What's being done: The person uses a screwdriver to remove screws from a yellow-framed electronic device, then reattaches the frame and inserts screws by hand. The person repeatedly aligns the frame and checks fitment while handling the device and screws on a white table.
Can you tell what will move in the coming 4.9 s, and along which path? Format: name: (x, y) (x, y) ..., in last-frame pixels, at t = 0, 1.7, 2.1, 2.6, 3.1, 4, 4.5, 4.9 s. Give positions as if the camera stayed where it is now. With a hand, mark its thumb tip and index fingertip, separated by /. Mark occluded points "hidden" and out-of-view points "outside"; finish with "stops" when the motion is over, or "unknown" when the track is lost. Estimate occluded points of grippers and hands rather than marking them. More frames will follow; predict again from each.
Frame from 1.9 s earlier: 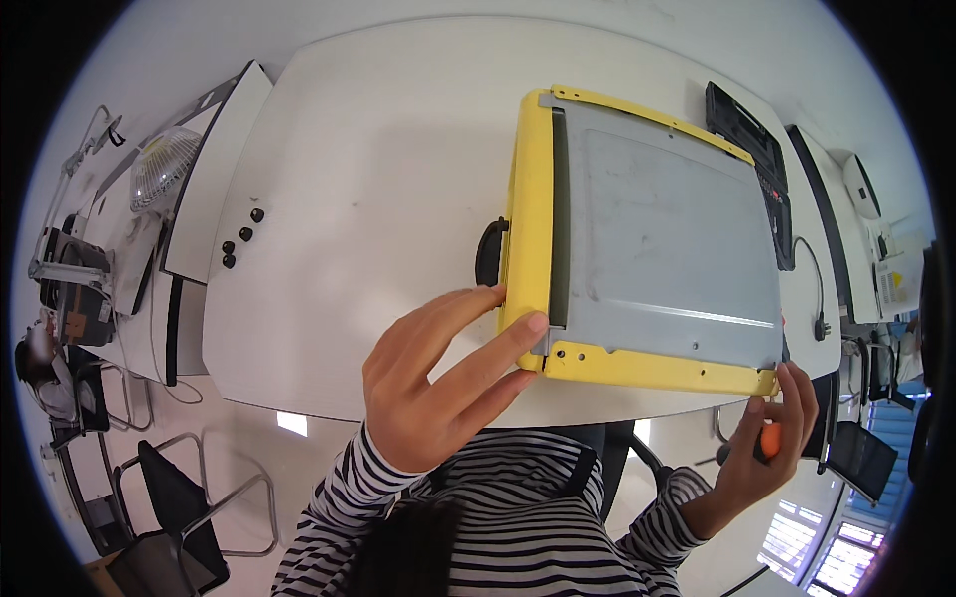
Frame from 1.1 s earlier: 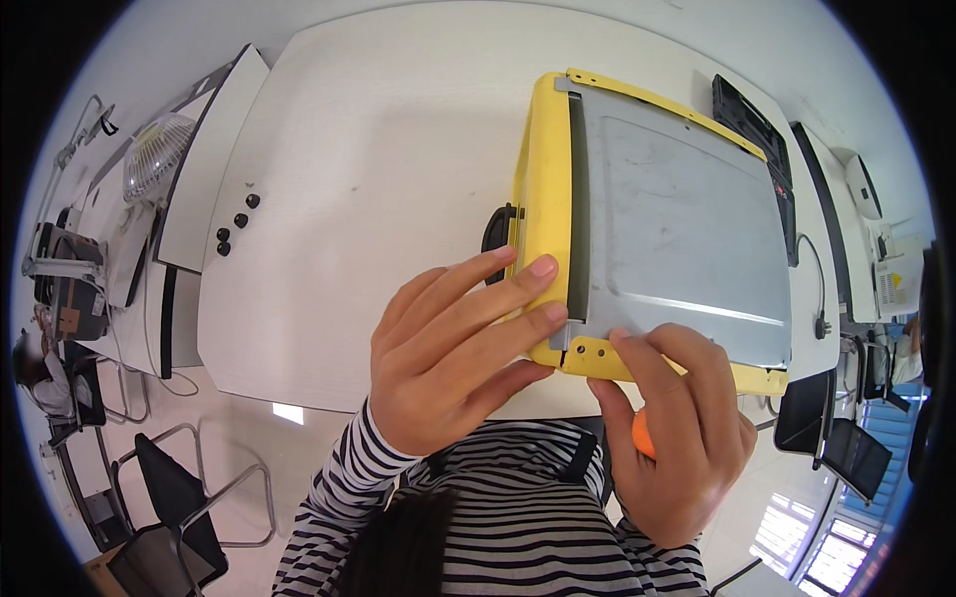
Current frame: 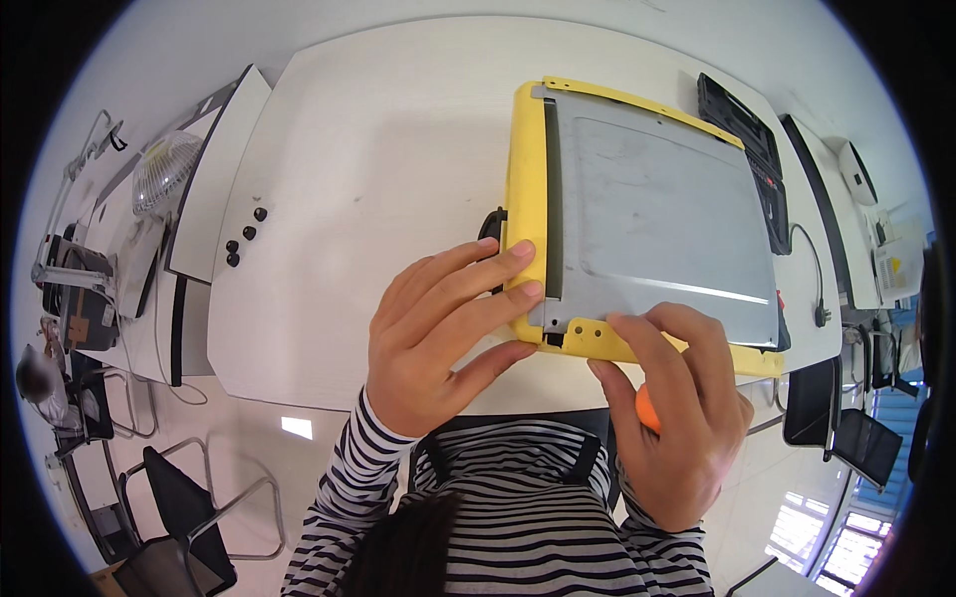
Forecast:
small yellow and grey toaster oven: (650, 221) (644, 224) (641, 236) (644, 249) (646, 229) (652, 222) (652, 236) (644, 233)
yellow metal oven cover: (672, 349) (654, 385) (646, 390) (656, 386) (669, 374) (677, 356) (662, 365) (660, 356)
orange and black screwdriver: (651, 410) (646, 468) (651, 460) (650, 455) (662, 438) (668, 439) (745, 395) (743, 385)
left hand: (515, 346)/(527, 285) (518, 355)/(521, 292) (524, 351)/(523, 283) (495, 346)/(503, 280) (546, 381)/(534, 287) (547, 361)/(540, 289) (535, 379)/(519, 287) (527, 370)/(500, 294)
right hand: (605, 367)/(635, 329) (612, 417)/(617, 405) (601, 419)/(604, 397) (616, 391)/(609, 378) (609, 395)/(611, 364) (642, 392)/(653, 349) (701, 369)/(760, 323) (694, 362)/(763, 309)

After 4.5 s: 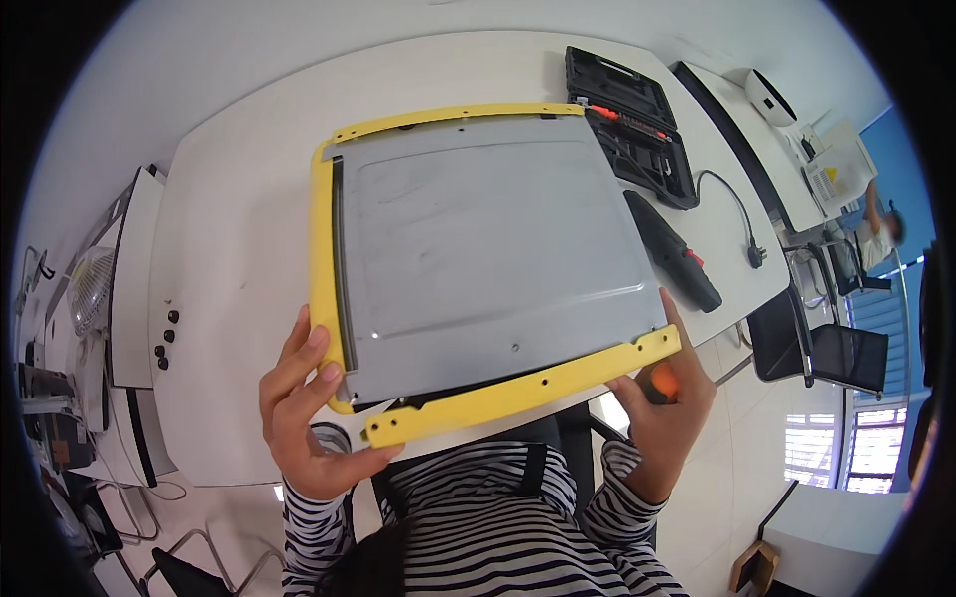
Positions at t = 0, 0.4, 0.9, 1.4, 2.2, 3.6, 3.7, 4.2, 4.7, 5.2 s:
small yellow and grey toaster oven: (485, 257) (476, 256) (483, 242) (482, 237) (492, 233) (496, 233) (497, 233) (493, 234) (491, 233) (487, 244)
yellow metal oven cover: (530, 388) (522, 381) (548, 384) (552, 375) (565, 378) (579, 369) (577, 365) (567, 370) (560, 361) (549, 369)
orange and black screwdriver: (657, 385) (649, 377) (669, 387) (668, 381) (674, 388) (693, 382) (693, 383) (690, 378) stops
left hand: (401, 431)/(338, 362) (389, 425)/(327, 370) (428, 434)/(352, 363) (429, 420)/(358, 359) (413, 428)/(361, 371) (425, 422)/(373, 374) (423, 419)/(373, 374) (428, 423)/(374, 375) (425, 410)/(369, 377) (418, 409)/(361, 364)
right hand: (597, 370)/(659, 302) (584, 367)/(657, 286) (633, 367)/(679, 314) (629, 349)/(675, 318) (661, 349)/(686, 323) (669, 356)/(699, 323) (671, 354)/(700, 322) (660, 348)/(695, 317) (669, 341)/(694, 311) (643, 356)/(683, 325)

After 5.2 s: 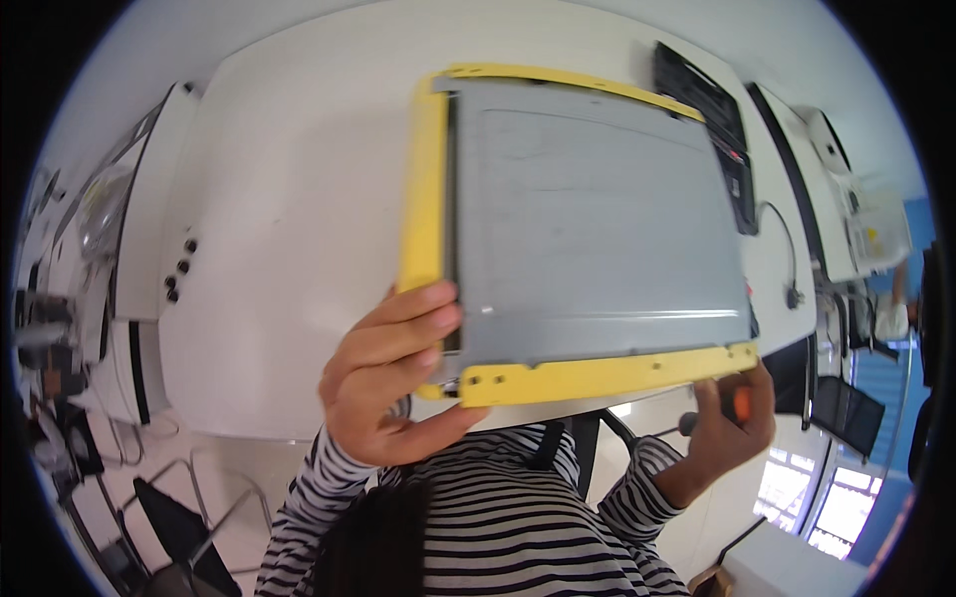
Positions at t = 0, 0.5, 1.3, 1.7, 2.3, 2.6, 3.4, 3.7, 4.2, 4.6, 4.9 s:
small yellow and grey toaster oven: (583, 231) (613, 241) (634, 246) (604, 237) (607, 230) (611, 221) (595, 226) (590, 223) stops
yellow metal oven cover: (620, 376) (609, 389) (616, 403) (585, 407) (596, 403) (601, 387) (621, 368) (626, 366) (632, 359) (630, 362) (630, 372)
orange and black screwdriver: (726, 409) (716, 413) hidden hidden hidden hidden (722, 373) stops
left hand: (482, 398)/(441, 348) (449, 422)/(397, 325) (516, 450)/(453, 370) (308, 441)/(289, 201) (281, 402)/(365, 180) (266, 420)/(361, 181) (524, 409)/(452, 269) (537, 407)/(474, 273) (543, 400)/(483, 274) (542, 403)/(481, 275) (541, 414)/(480, 278)
right hand: (692, 374)/(738, 355) (662, 381)/(719, 357) (659, 399)/(681, 373) (660, 396)/(683, 369) (666, 387)/(688, 360) (674, 364)/(694, 351) (688, 349)/(721, 320) (693, 349)/(730, 311) (703, 343)/(732, 307) (701, 348)/(732, 312) (696, 352)/(728, 312)

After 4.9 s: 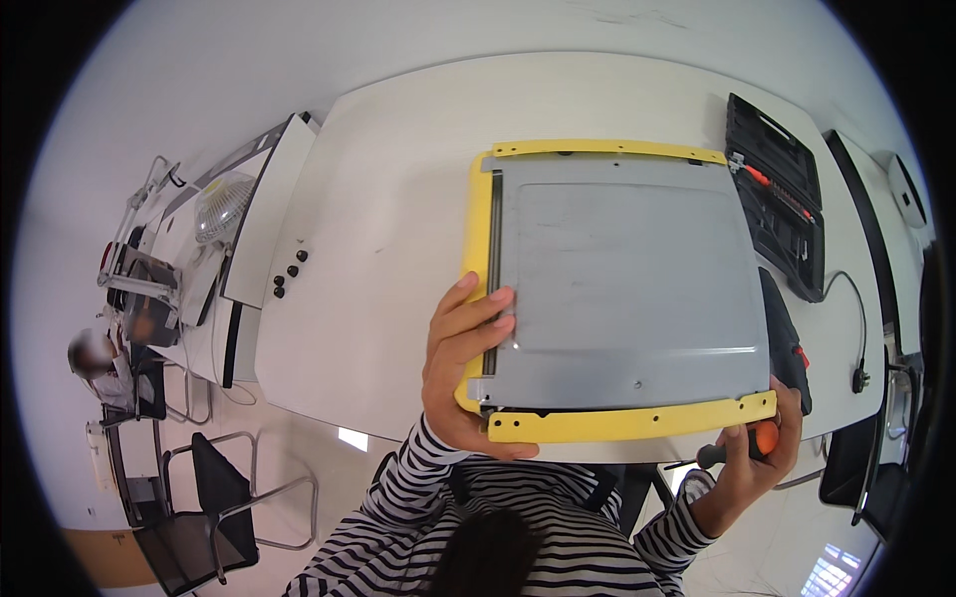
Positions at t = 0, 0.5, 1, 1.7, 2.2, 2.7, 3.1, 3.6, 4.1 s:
yellow metal oven cover: (642, 424) (640, 438) (632, 447) (633, 443) (639, 431) (639, 428) (639, 428) (640, 445) (639, 446)
orange and black screwdriver: (748, 443) (747, 461) (748, 466) (751, 467) (761, 449) (772, 440) (772, 439) (766, 457) (764, 470)
left hand: (551, 442)/(510, 318) (526, 472)/(498, 352) (506, 446)/(497, 417) (518, 445)/(493, 377) (537, 443)/(494, 336) (538, 445)/(501, 345) (539, 447)/(503, 347) (540, 463)/(506, 344) (534, 468)/(505, 365)
right hand: (726, 419)/(766, 382) (721, 436)/(761, 403) (720, 444)/(754, 416) (721, 445)/(761, 410) (729, 440)/(762, 381) (735, 432)/(771, 393) (739, 428)/(770, 395) (734, 444)/(762, 405) (733, 451)/(768, 416)

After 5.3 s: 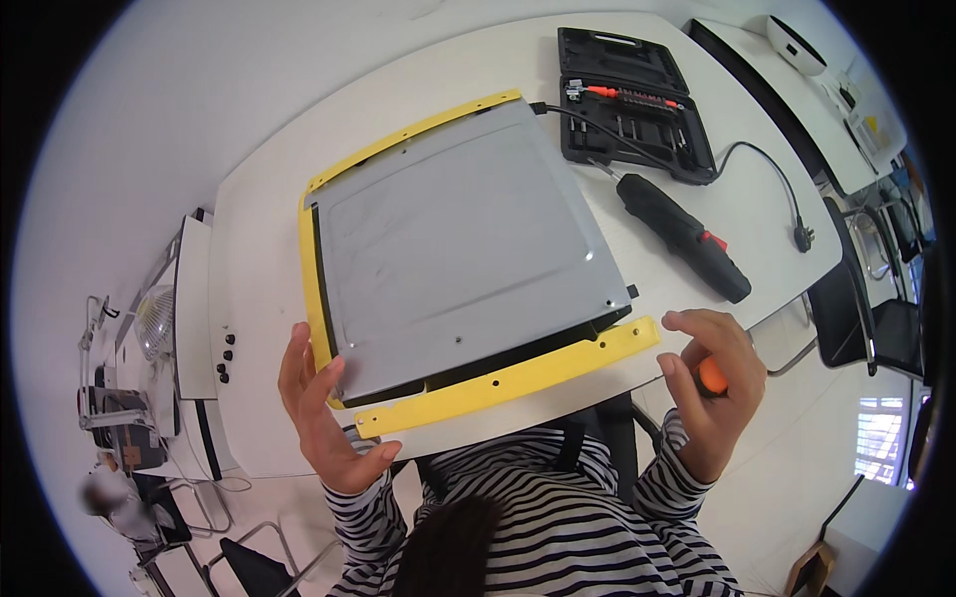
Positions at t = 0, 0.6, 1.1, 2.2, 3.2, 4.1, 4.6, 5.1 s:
small yellow and grey toaster oven: (456, 251) (440, 254) (399, 300) (405, 307) (372, 324) (448, 362) (430, 352) (400, 344)
yellow metal oven cover: (505, 384) (451, 400) (360, 440) (379, 447) (323, 436) (372, 473) (354, 461) (331, 439)
orange and black screwdriver: (708, 378) (623, 418) (544, 489) (606, 216) (637, 266) (638, 269) (623, 232) (581, 219)
left hand: (404, 439)/(332, 355) (357, 434)/(304, 338) (274, 420)/(233, 334) (496, 445)/(369, 435) (432, 522)/(313, 443) (425, 487)/(299, 460) (416, 494)/(305, 428) (400, 487)/(289, 416)
right hand: (659, 355)/(677, 317) (579, 395)/(595, 343) (505, 485)/(495, 434) (561, 218)/(541, 156) (569, 248)/(561, 204) (566, 235)/(573, 183) (491, 214)/(555, 222) (460, 231)/(511, 185)

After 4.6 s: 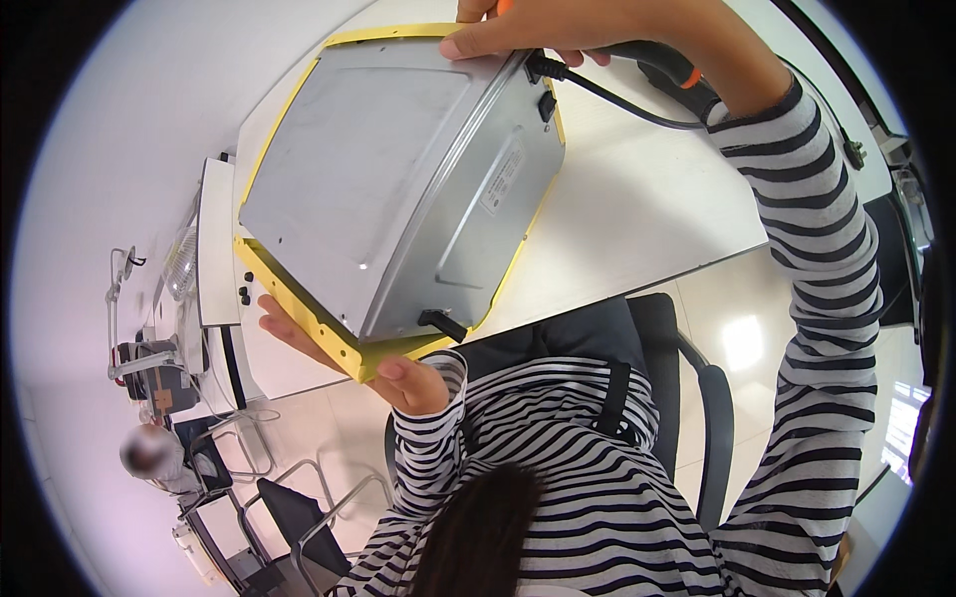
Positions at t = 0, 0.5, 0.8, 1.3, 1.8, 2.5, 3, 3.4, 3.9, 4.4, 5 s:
small yellow and grey toaster oven: (400, 182) (370, 180) (363, 172) (353, 154) (329, 148) (334, 140) (391, 126) (328, 150) (316, 136) stops
yellow metal oven cover: (306, 316) (290, 297) (288, 286) (281, 250) (274, 246) (302, 212) (339, 200) (307, 209) (362, 198) (355, 193) (356, 203)
orange and black screwdriver: (627, 49) (575, 41) (578, 39) (584, 44) outside (306, 104) (309, 105) (295, 100) (283, 95) (275, 97) (271, 108)
left hand: (390, 376)/(278, 300) (366, 361)/(264, 288) (364, 343)/(264, 282) (343, 303)/(261, 245) (364, 308)/(280, 239) (365, 253)/(293, 207) unknown
right hand: (464, 35)/(547, 49) (432, 56)/(497, 27) (479, 56)/(492, 13) (493, 53)/(517, 23) (426, 19)/outside (289, 119)/(290, 120) (292, 117)/(286, 122) (279, 127)/(287, 118) (305, 140)/(288, 110) (304, 134)/(291, 95) (306, 151)/(283, 117)

